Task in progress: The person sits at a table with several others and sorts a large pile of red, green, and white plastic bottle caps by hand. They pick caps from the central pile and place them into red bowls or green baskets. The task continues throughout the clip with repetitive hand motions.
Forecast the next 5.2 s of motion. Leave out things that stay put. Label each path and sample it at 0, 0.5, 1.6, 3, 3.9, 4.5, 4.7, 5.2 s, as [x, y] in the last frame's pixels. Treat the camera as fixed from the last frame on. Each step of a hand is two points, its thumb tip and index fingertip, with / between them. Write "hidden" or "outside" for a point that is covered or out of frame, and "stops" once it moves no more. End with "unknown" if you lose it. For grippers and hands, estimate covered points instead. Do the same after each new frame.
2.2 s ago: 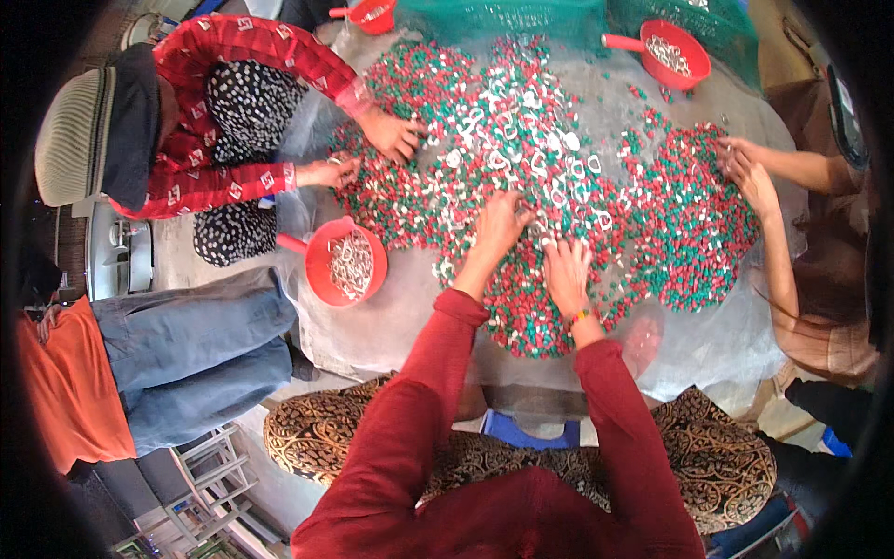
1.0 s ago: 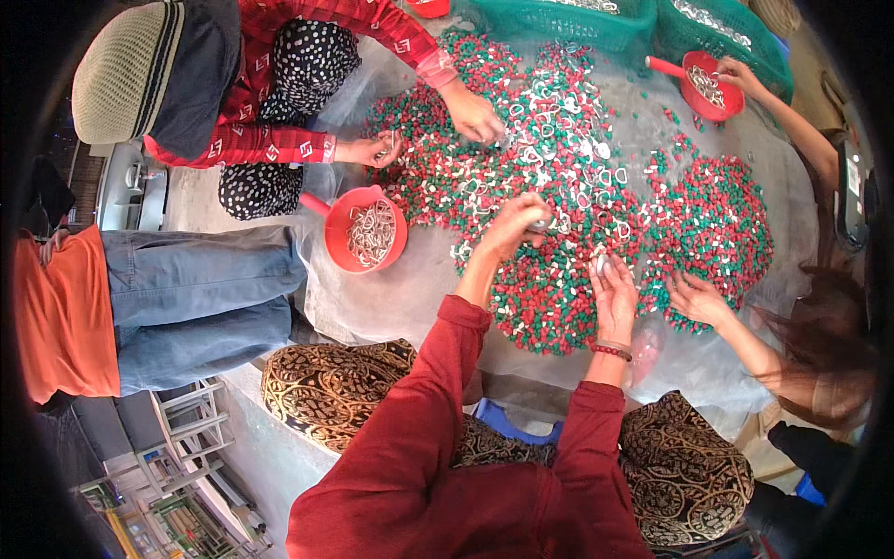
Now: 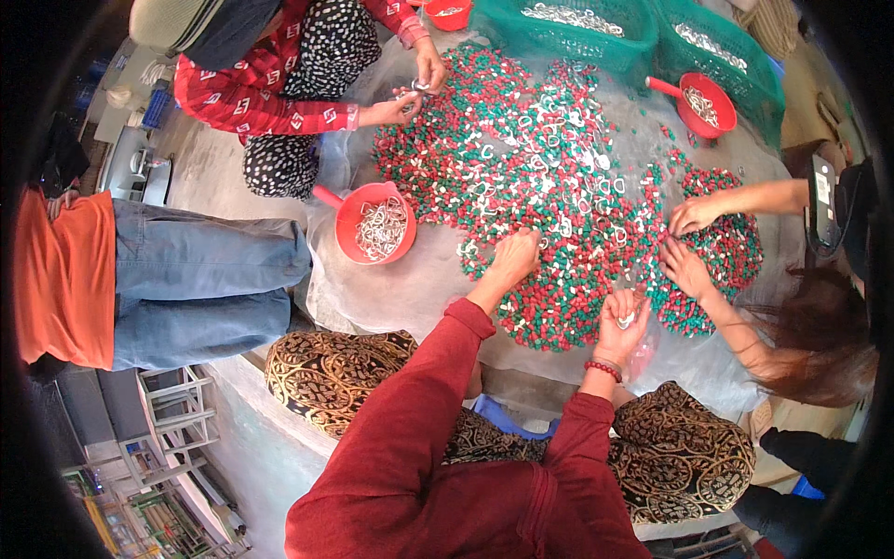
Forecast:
handful of silver metal discs: [626, 320] hidden [630, 304] [611, 289] [618, 299] [589, 287] [631, 215] hidden
left hand: [533, 244]/[531, 239] [607, 289]/[619, 277] [546, 247]/[551, 240] [511, 226]/[510, 227] [585, 248]/[577, 243] [568, 233]/[566, 225] [526, 219]/[522, 213] [520, 223]/[514, 218]
right hand: [650, 296]/[644, 283] [619, 289]/[609, 273] [641, 292]/[640, 274] [597, 282]/[602, 280] [649, 294]/[626, 263] [606, 269]/[596, 261] [649, 203]/[638, 192] [733, 116]/[725, 103]

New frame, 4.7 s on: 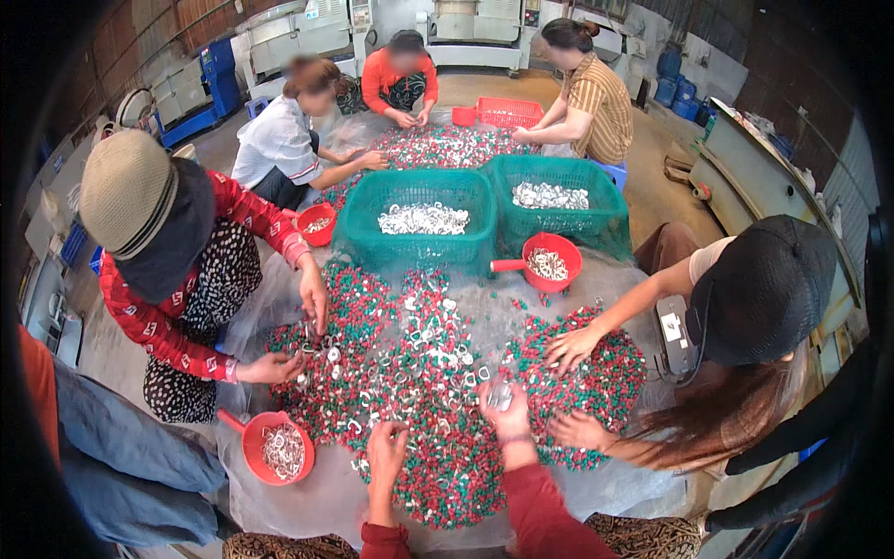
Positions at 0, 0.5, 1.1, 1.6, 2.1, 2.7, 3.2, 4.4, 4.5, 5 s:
left hand: [402, 434]/[398, 429] [397, 438]/[392, 435] [440, 490]/[429, 484] [394, 445]/[385, 433] [392, 426]/[382, 413] [414, 438]/[411, 446] [426, 477]/[412, 478] [453, 483]/[438, 480] [454, 481]/[438, 484] [415, 437]/[403, 437]
right hand: [512, 379]/[499, 374] [567, 274]/[559, 264] [537, 390]/[527, 380] [499, 448]/[501, 435] [478, 423]/[481, 404] [453, 463]/[448, 451] [574, 356]/[594, 325] [475, 482]/[475, 461] [482, 479]/[481, 460] [476, 462]/[473, 452]

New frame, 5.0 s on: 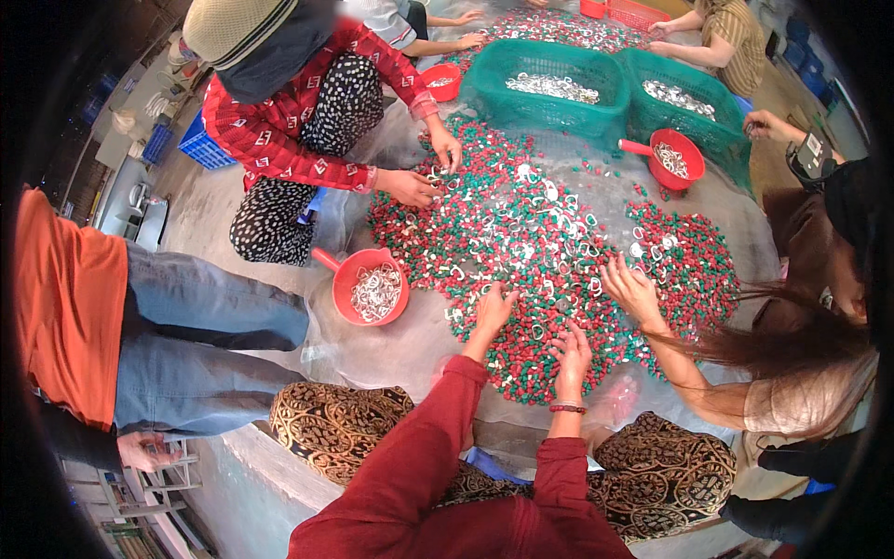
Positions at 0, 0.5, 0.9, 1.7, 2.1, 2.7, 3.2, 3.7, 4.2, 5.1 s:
handful of silver metal discs: hidden hidden hidden hidden hidden [587, 358] hidden hidden hidden [629, 348]
left hand: [518, 294]/[505, 293] [494, 314]/[489, 307] [525, 319]/[522, 308] [560, 324]/[566, 315] [553, 314]/[550, 300] [586, 326]/[585, 314] [507, 286]/[502, 267] [529, 295]/[522, 289] [615, 303]/[614, 295] [600, 275]/[597, 276]
right hand: [571, 333]/[570, 323] [570, 146]/[576, 115] [573, 123]/[579, 99] [574, 337]/[550, 330] [616, 353]/[611, 345] [609, 343]/[592, 330] [600, 322]/[610, 310] [592, 325]/[594, 332] [641, 347]/[644, 341] [633, 343]/[635, 341]

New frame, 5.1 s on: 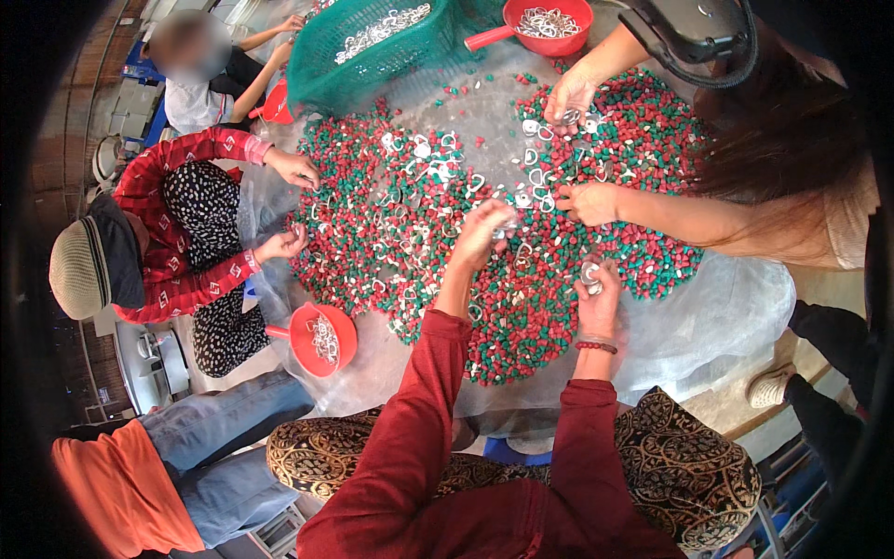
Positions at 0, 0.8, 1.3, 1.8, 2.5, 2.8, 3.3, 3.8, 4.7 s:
handful of silver metal discs: [592, 279] [581, 304] [557, 309] [532, 314] [526, 307] [530, 320] [502, 323] [485, 332] [502, 320]
left hand: [513, 212]/[514, 213] [518, 211]/[515, 202] [525, 284]/[520, 275] [444, 221]/[441, 206] [420, 288]/[411, 276] [392, 280]/[405, 288] [422, 283]/[413, 285] [391, 258]/[397, 253] [398, 279]/[430, 270]
right hand: [595, 271]/[598, 267] [596, 279]/[584, 259] [561, 269]/[531, 260] [535, 295]/[527, 280] [532, 284]/[516, 279] [535, 288]/[509, 286] [499, 298]/[483, 294] [483, 314]/[475, 300] [511, 296]/[489, 274]

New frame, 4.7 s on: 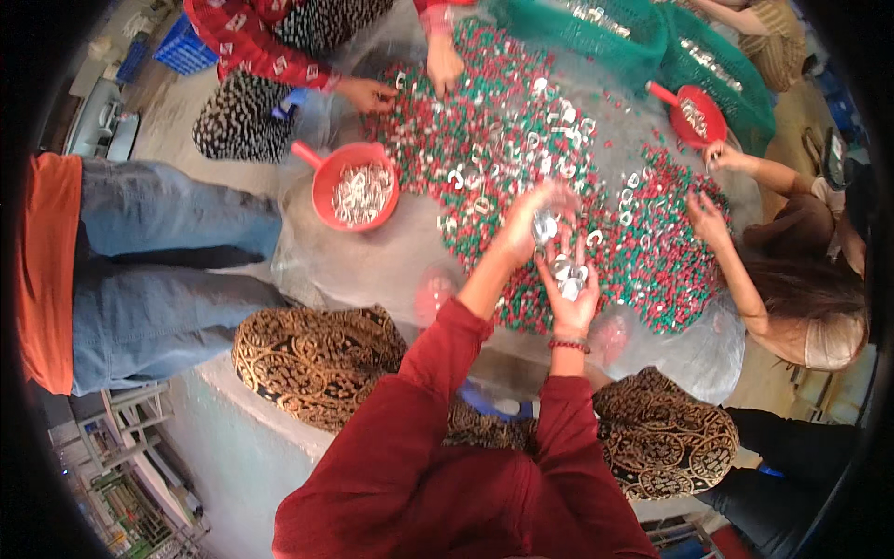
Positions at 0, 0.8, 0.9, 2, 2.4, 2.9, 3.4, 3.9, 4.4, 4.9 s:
handful of silver metal discs: [568, 278] [557, 224] [557, 226] hidden hidden hidden hidden hidden hidden hidden
handful of silver metal D-rings: hidden hidden hidden hidden hidden hidden [586, 250] [612, 258] [615, 286] [587, 279]
left hand: [549, 186]/[571, 200] [535, 198]/[556, 192] [535, 198]/[555, 192] [712, 67]/[714, 82] [540, 233]/[540, 226] [503, 229]/[510, 235] [510, 209]/[508, 214] [520, 227]/[514, 223] [590, 233]/[584, 239] [471, 178]/[467, 169]
right hand: [592, 264]/[582, 237] [589, 202]/[569, 190] [589, 203]/[577, 183] [695, 277]/[684, 251] [707, 305]/[720, 305] [608, 253]/[612, 239] [577, 257]/[581, 248] [620, 264]/[620, 254] [631, 276]/[620, 267] [617, 270]/[598, 243]

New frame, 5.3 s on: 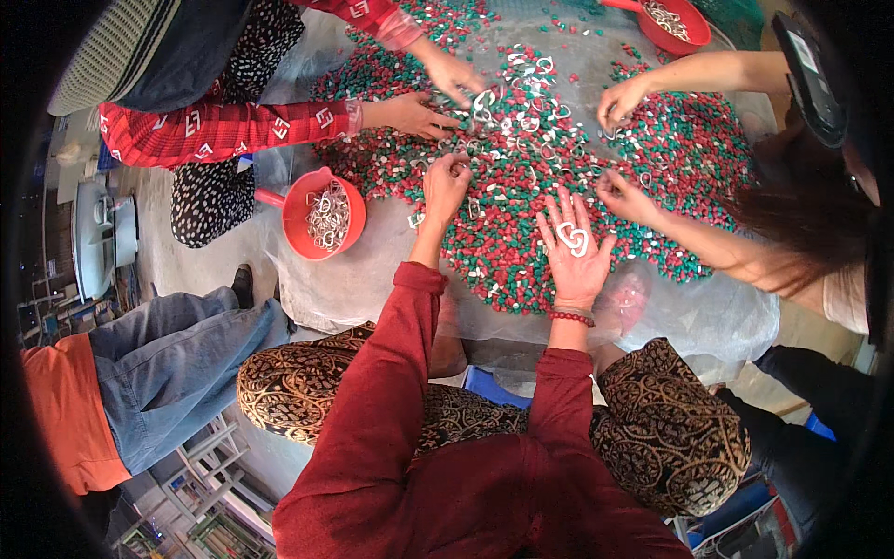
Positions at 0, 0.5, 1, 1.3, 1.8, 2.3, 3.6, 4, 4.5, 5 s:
handful of silver metal D-rings: [573, 239] [614, 269] [610, 253] [612, 256] [600, 252] [583, 249] [584, 250] [589, 248] [588, 242] [592, 255]
left hand: [463, 169]/[461, 160] [503, 180]/[513, 166] [511, 211]/[518, 205] [468, 163]/[474, 151] [526, 195]/[510, 181] [507, 198]/[481, 197] [473, 174]/[476, 161] [492, 188]/[481, 184] [496, 170]/[489, 184] [521, 162]/[523, 156]
right hand: [618, 231]/[573, 193] [638, 257]/[647, 223] [634, 246]/[635, 216] [625, 250]/[637, 218] [619, 243]/[621, 208] [603, 230]/[588, 205] [597, 227]/[599, 208] [602, 229]/[601, 207] [611, 225]/[599, 203] [608, 236]/[606, 227]

